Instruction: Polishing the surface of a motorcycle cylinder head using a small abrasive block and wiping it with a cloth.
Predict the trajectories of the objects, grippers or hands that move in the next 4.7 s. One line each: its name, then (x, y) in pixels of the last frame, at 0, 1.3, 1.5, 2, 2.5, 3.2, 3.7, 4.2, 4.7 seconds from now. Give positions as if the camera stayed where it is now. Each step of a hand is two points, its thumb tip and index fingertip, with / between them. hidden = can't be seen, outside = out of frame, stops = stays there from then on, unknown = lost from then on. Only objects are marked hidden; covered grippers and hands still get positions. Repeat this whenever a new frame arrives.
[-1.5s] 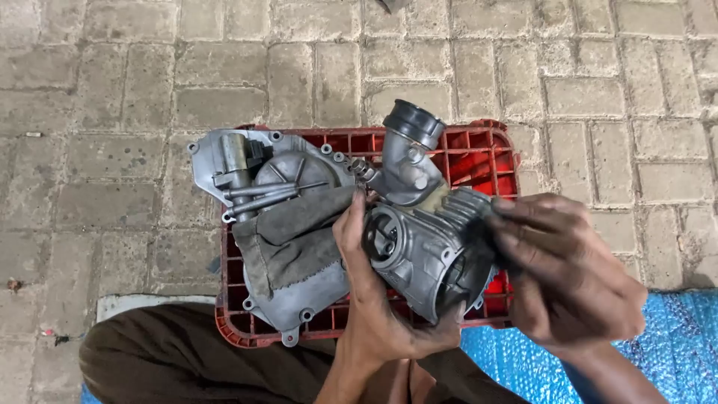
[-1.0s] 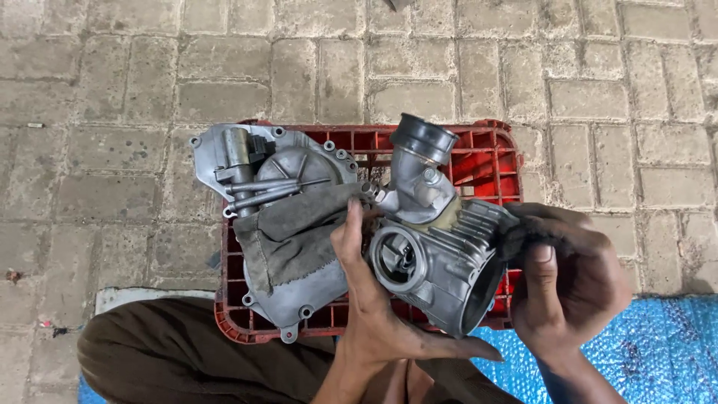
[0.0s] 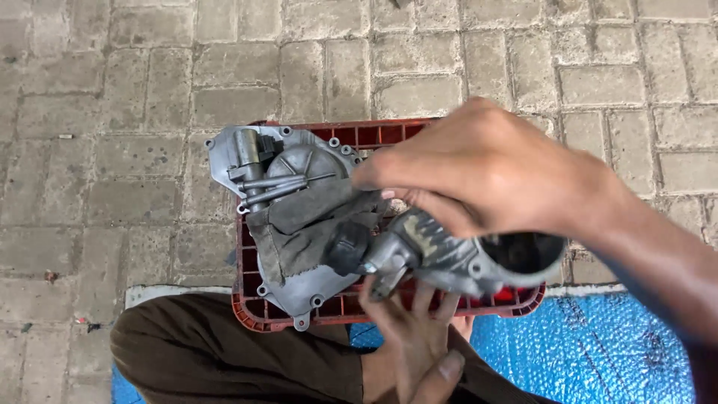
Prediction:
silver finned cylinder head: (466, 245) (472, 214) (470, 211) (477, 212) (487, 220) (466, 225) (466, 226) (471, 227) (478, 226)
small dark abrasive block: hidden (451, 292) (443, 286) (437, 286) (427, 288) (411, 292) (409, 296) (413, 296) (420, 298)
left hand: (454, 366)/(372, 266) (430, 313)/(396, 266) (427, 311)/(392, 265) (421, 320)/(414, 239) (501, 263)/(462, 120) (448, 236)/(468, 159) (441, 242)/(467, 166) (449, 245)/(474, 157) (456, 247)/(483, 164)
right hand: (401, 175)/(373, 184) (459, 314)/(457, 302) (445, 314)/(439, 296) (434, 310)/(434, 295) (436, 314)/(435, 303) (412, 306)/(404, 306) (406, 310)/(401, 310) (417, 318)/(407, 305) (417, 318)/(423, 297)

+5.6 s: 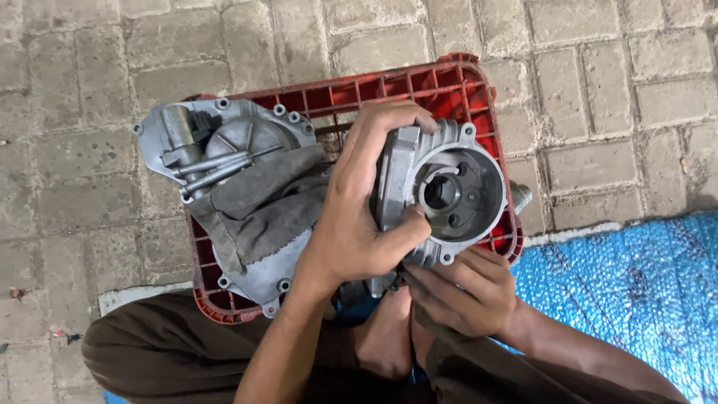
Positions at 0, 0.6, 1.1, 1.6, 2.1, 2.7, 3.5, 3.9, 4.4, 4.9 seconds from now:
small dark abrasive block: (404, 274) (403, 277) (407, 272) (404, 275) (407, 274) (412, 272) (421, 286) (395, 286) (400, 287) (410, 285)
right hand: (416, 276)/(413, 265) (397, 300)/(388, 297) (415, 290)/(405, 280) (403, 297)/(391, 290) (405, 293)/(398, 289) (421, 278)/(412, 265) (425, 312)/(427, 296) (407, 294)/(395, 289) (408, 310)/(405, 290) (413, 291)/(413, 283)

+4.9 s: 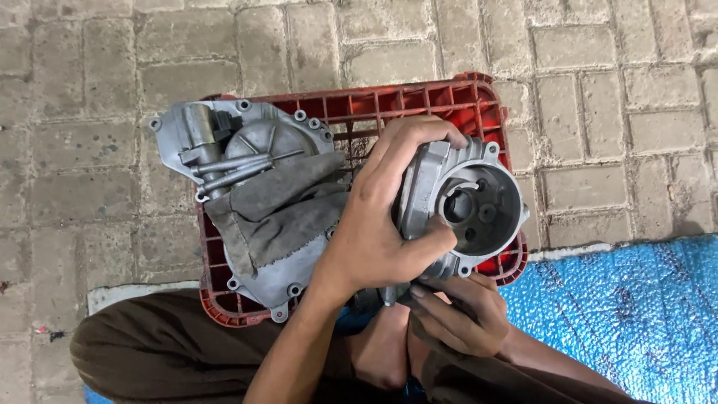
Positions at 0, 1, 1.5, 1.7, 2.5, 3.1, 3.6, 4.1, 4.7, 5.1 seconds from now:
small dark abrasive block: (412, 294) (413, 291) (409, 290) (409, 284) (410, 285) (408, 283) (465, 277) (464, 276) (471, 276) (456, 284)
right hand: (414, 300)/(416, 292) (431, 305)/(419, 287) (417, 308)/(409, 293) (409, 305)/(402, 296) (424, 300)/(410, 291) (411, 299)/(403, 295) (451, 282)/(455, 273) (451, 280)/(460, 274) (468, 279)/(477, 272) (442, 278)/(449, 277)

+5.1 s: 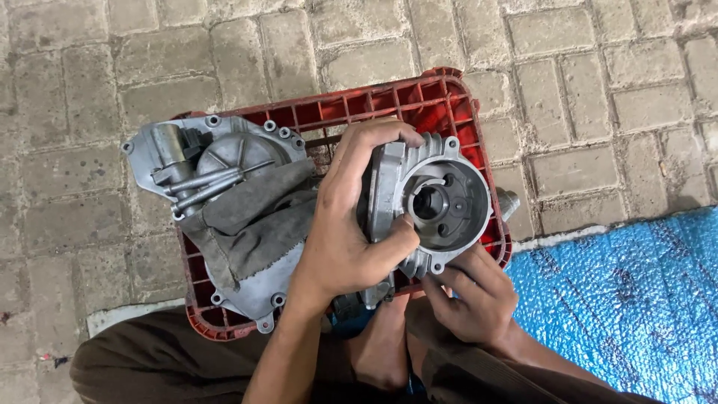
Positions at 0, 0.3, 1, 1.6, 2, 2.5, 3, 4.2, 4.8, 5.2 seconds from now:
silver finned cylinder head: (424, 208) (422, 206) (425, 205) (427, 205) (428, 205) (430, 204) (432, 217) (344, 198) (331, 200) (330, 195)
small dark abrasive block: (440, 279) (436, 280) (454, 270) (455, 269) (456, 266) (452, 264) (494, 244) (460, 216) (430, 216) (410, 188)
left hand: (407, 230)/(412, 140) (403, 231)/(411, 140) (407, 228)/(413, 138) (410, 232)/(416, 140) (407, 233)/(414, 142) (408, 233)/(414, 139) (410, 249)/(417, 159) (288, 220)/(280, 138) (283, 228)/(285, 168) (328, 222)/(309, 179)
right hand: (427, 274)/(431, 273) (425, 285)/(422, 278) (447, 275)/(457, 266) (443, 270)/(446, 269) (436, 272)/(439, 279) (436, 269)/(431, 276) (496, 254)/(513, 242) (458, 236)/(461, 218) (439, 230)/(441, 216) (394, 204)/(404, 199)

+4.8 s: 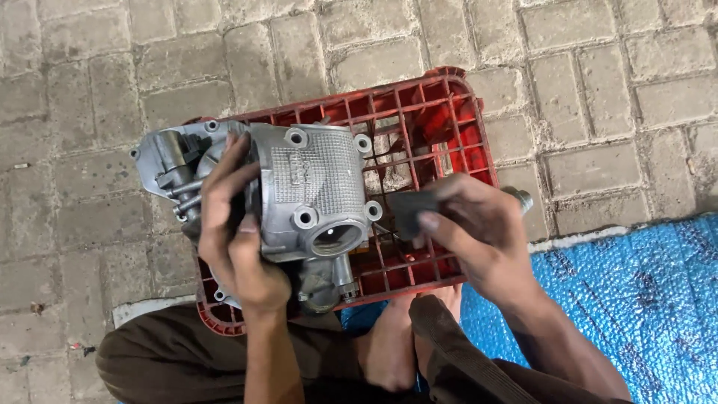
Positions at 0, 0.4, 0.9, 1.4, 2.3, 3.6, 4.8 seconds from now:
silver finned cylinder head: (309, 196) (309, 192) (303, 196) (308, 196) (292, 194) stops
small dark abrasive block: (412, 213) (394, 185) (385, 212) (387, 210) (386, 210) (376, 209) (377, 217)
left hand: (258, 222)/(268, 166) (304, 217)/(292, 176) (295, 222)/(289, 182) (293, 215)/(297, 209) (292, 239)/(257, 213) (264, 222)/(177, 173) (309, 207)/(242, 149)
right hand: (421, 227)/(423, 213) (376, 201)/(388, 195) (382, 215)/(390, 203) (377, 214)/(407, 213) (375, 215)/(400, 217) (370, 208)/(394, 215) (373, 214)/(397, 229)

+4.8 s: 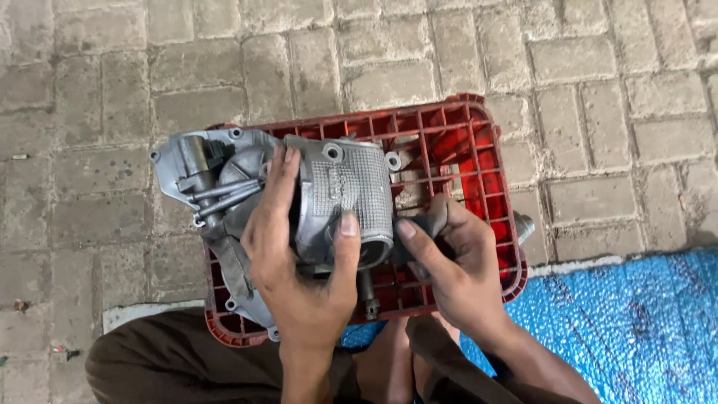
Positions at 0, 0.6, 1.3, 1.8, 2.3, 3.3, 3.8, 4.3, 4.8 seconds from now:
small dark abrasive block: (411, 235) (415, 233) (406, 224) (404, 235) (403, 235) (402, 286) (421, 174) (422, 170) (420, 162)
right hand: (407, 232)/(430, 248) (408, 224)/(425, 234) (408, 239)/(408, 221) (405, 256)/(404, 233) (403, 259)/(403, 239) (416, 306)/(408, 294) (409, 185)/(425, 150) (422, 175)/(424, 160) (408, 173)/(410, 162)

